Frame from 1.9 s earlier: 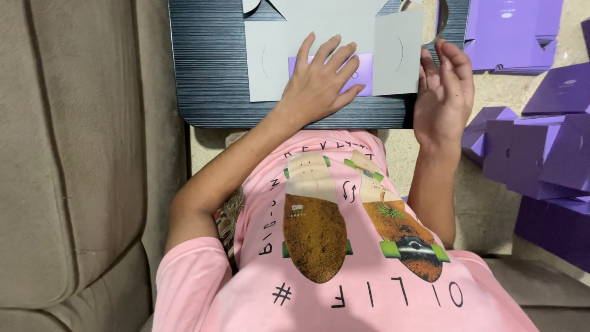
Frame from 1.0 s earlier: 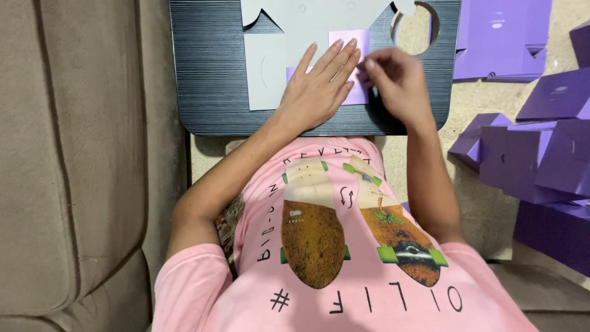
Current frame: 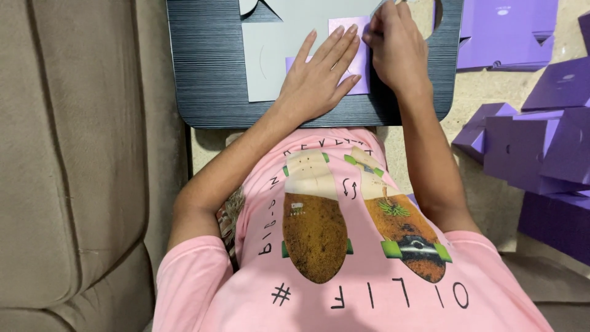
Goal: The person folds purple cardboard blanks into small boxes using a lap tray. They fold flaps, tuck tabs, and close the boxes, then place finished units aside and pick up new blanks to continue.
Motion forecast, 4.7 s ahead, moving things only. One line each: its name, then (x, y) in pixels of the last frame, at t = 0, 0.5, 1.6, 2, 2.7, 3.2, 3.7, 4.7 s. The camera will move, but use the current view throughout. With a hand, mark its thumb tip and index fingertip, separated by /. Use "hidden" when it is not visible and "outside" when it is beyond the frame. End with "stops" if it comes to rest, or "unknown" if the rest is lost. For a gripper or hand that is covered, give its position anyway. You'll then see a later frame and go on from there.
purple and grey cardboard box blank: (318, 30) (317, 33) (318, 32) (323, 31) (327, 43) (326, 52) (336, 52) (339, 50)
left hand: (359, 76)/(358, 37) (359, 76)/(359, 39) (361, 79)/(371, 47) (341, 61)/(335, 34) (342, 101)/(337, 60) (340, 125)/(350, 120) (344, 107)/(361, 99) (335, 89)/(357, 77)
right hand: (369, 36)/(378, 30) (373, 57)/(374, 56) (366, 85)/(378, 82) (351, 104)/(372, 63) (386, 98)/(405, 72) (403, 102)/(381, 78) (397, 109)/(359, 92) (374, 99)/(376, 77)

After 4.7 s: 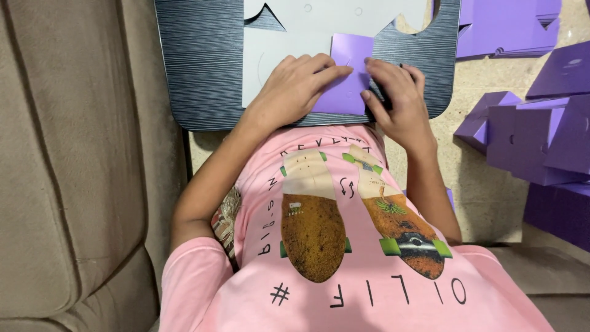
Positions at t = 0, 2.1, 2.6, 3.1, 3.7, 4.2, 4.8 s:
purple and grey cardboard box blank: (326, 42) (320, 44) (311, 35) (350, 11) (368, 13) (355, 34) (361, 34)
left hand: (324, 83)/(347, 70) outside unknown
right hand: (365, 92)/(366, 69) (402, 59)/(421, 32) (392, 6)/outside outside outside (325, 28)/(327, 26) (288, 57)/(288, 9)

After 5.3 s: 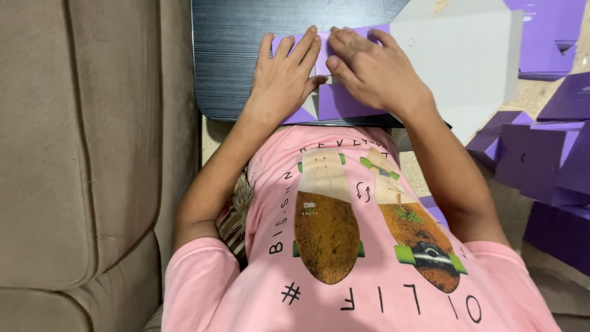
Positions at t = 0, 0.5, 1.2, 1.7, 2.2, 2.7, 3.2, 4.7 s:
left hand: (325, 77)/(317, 35) (335, 60)/(320, 29) (314, 54)/(317, 24) (279, 80)/(273, 42) (291, 70)/(285, 36) (329, 83)/(329, 41) (339, 112)/(341, 36) (347, 136)/(351, 55)
right hand: (330, 58)/(331, 33) (352, 49)/(350, 31) (378, 49)/(372, 28) (336, 91)/(343, 61) (339, 85)/(334, 59) (344, 88)/(344, 67) (350, 91)/(335, 73) (359, 88)/(350, 54)

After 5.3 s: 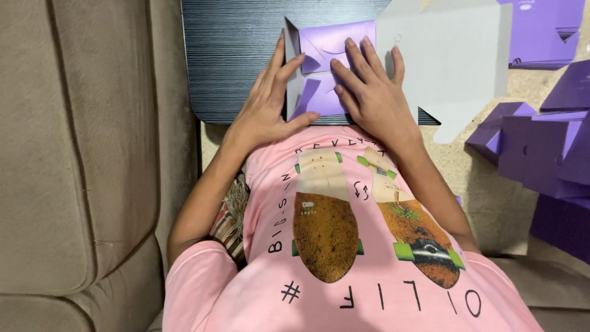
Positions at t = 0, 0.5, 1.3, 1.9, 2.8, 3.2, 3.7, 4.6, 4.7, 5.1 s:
purple and grey cardboard box blank: (383, 66) (377, 62) (368, 45) (364, 47) (322, 51) (331, 65) (331, 70) (332, 64) stops
left hand: (318, 117)/(302, 57) (297, 93)/(279, 39) (311, 93)/(308, 35) (336, 103)/(314, 38) (299, 102)/(284, 104) (290, 117)/(309, 108) (295, 116)/(308, 114) (303, 98)/(307, 92) (304, 95)/(298, 92) (306, 89)/(296, 66)
right hand: (336, 88)/(331, 60) (323, 73)/(322, 27) (303, 75)/(290, 42) (328, 49)/(319, 31) (369, 134)/(361, 89) (367, 118)/(350, 109) (368, 118)/(346, 108) (366, 101)/(365, 89) (367, 98)/(373, 71) (360, 90)/(367, 64)

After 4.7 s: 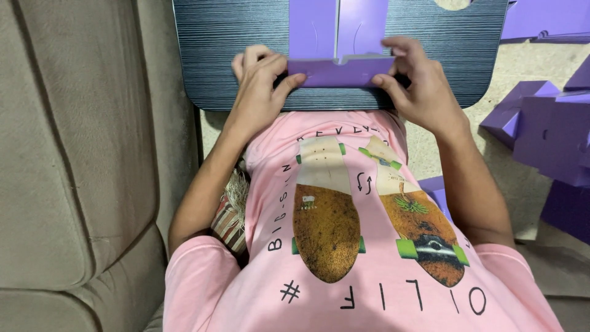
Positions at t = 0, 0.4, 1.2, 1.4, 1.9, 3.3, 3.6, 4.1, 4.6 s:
purple and grey cardboard box blank: (337, 39) (337, 37) (341, 30) (340, 31) (344, 26) (346, 11) (343, 18) stops
left hand: (305, 75)/(299, 72) (308, 69)/(296, 42) (346, 73)/(340, 9) (346, 74)/(336, 7) (346, 51)/(341, 2) (371, 85)/(370, 29) (375, 88)/(365, 39) (378, 96)/(380, 12) (381, 93)/(381, 13)
right hand: (375, 77)/(383, 47) (368, 68)/(376, 38) (349, 82)/(346, 52) (351, 77)/(348, 50) (330, 70)/(339, 15) outside (415, 2)/outside (390, 17)/outside (422, 2)/outside

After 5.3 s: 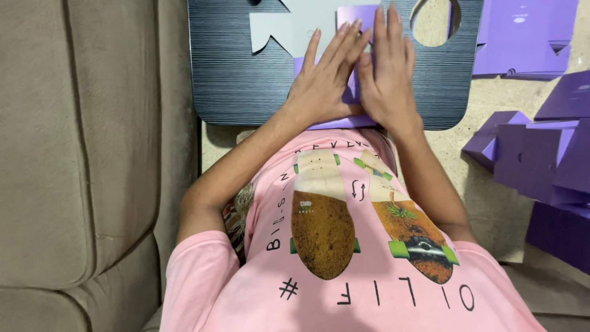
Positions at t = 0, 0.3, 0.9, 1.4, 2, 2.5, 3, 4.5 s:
left hand: (375, 108)/(367, 35) (372, 102)/(362, 29) (288, 61)/(253, 10) (298, 39)/(304, 23) (297, 42)/(297, 30) (290, 36)/(292, 24) (305, 103)/(313, 53) (317, 142)/(336, 94)
right hand: (362, 52)/(374, 11) (339, 65)/(348, 18) (314, 83)/(327, 32) (313, 84)/(328, 38) (314, 81)/(326, 31) (313, 79)/(324, 31) (319, 80)/(327, 35) (345, 57)/(325, 37)

